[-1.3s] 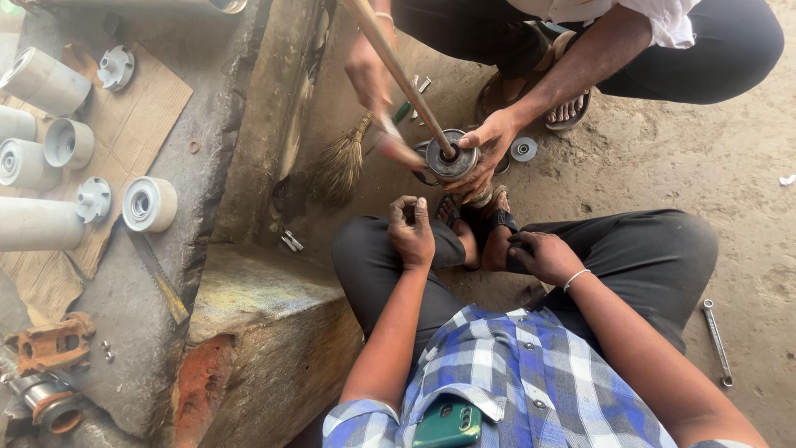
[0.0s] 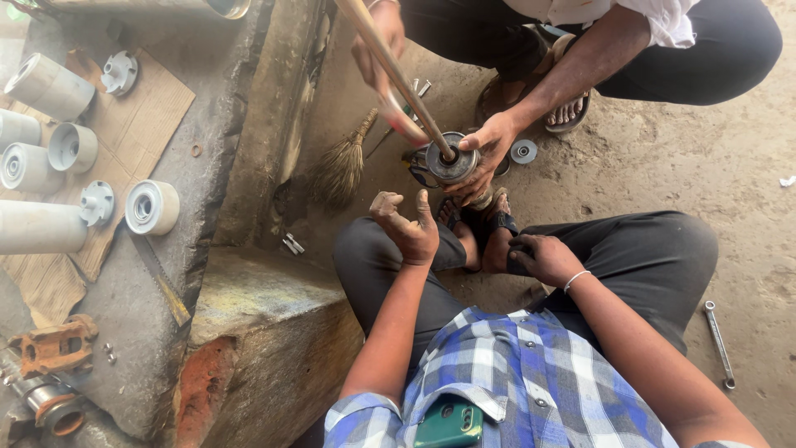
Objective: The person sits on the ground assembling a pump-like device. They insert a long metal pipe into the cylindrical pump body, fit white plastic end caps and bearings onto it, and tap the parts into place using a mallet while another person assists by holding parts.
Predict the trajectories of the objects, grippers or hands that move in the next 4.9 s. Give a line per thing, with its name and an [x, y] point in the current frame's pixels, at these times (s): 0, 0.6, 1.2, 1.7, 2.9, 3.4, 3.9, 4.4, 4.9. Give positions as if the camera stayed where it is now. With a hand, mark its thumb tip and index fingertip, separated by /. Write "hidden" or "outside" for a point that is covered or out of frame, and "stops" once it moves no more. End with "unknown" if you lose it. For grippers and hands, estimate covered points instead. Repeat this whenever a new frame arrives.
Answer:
left hand: [424, 192]/[402, 192] [445, 187]/[440, 173] [426, 165]/[424, 167] [438, 179]/[437, 167] [425, 160]/[422, 161] [441, 188]/[443, 175] [442, 187]/[442, 180] [441, 175]/[437, 173] [453, 181]/[449, 172]

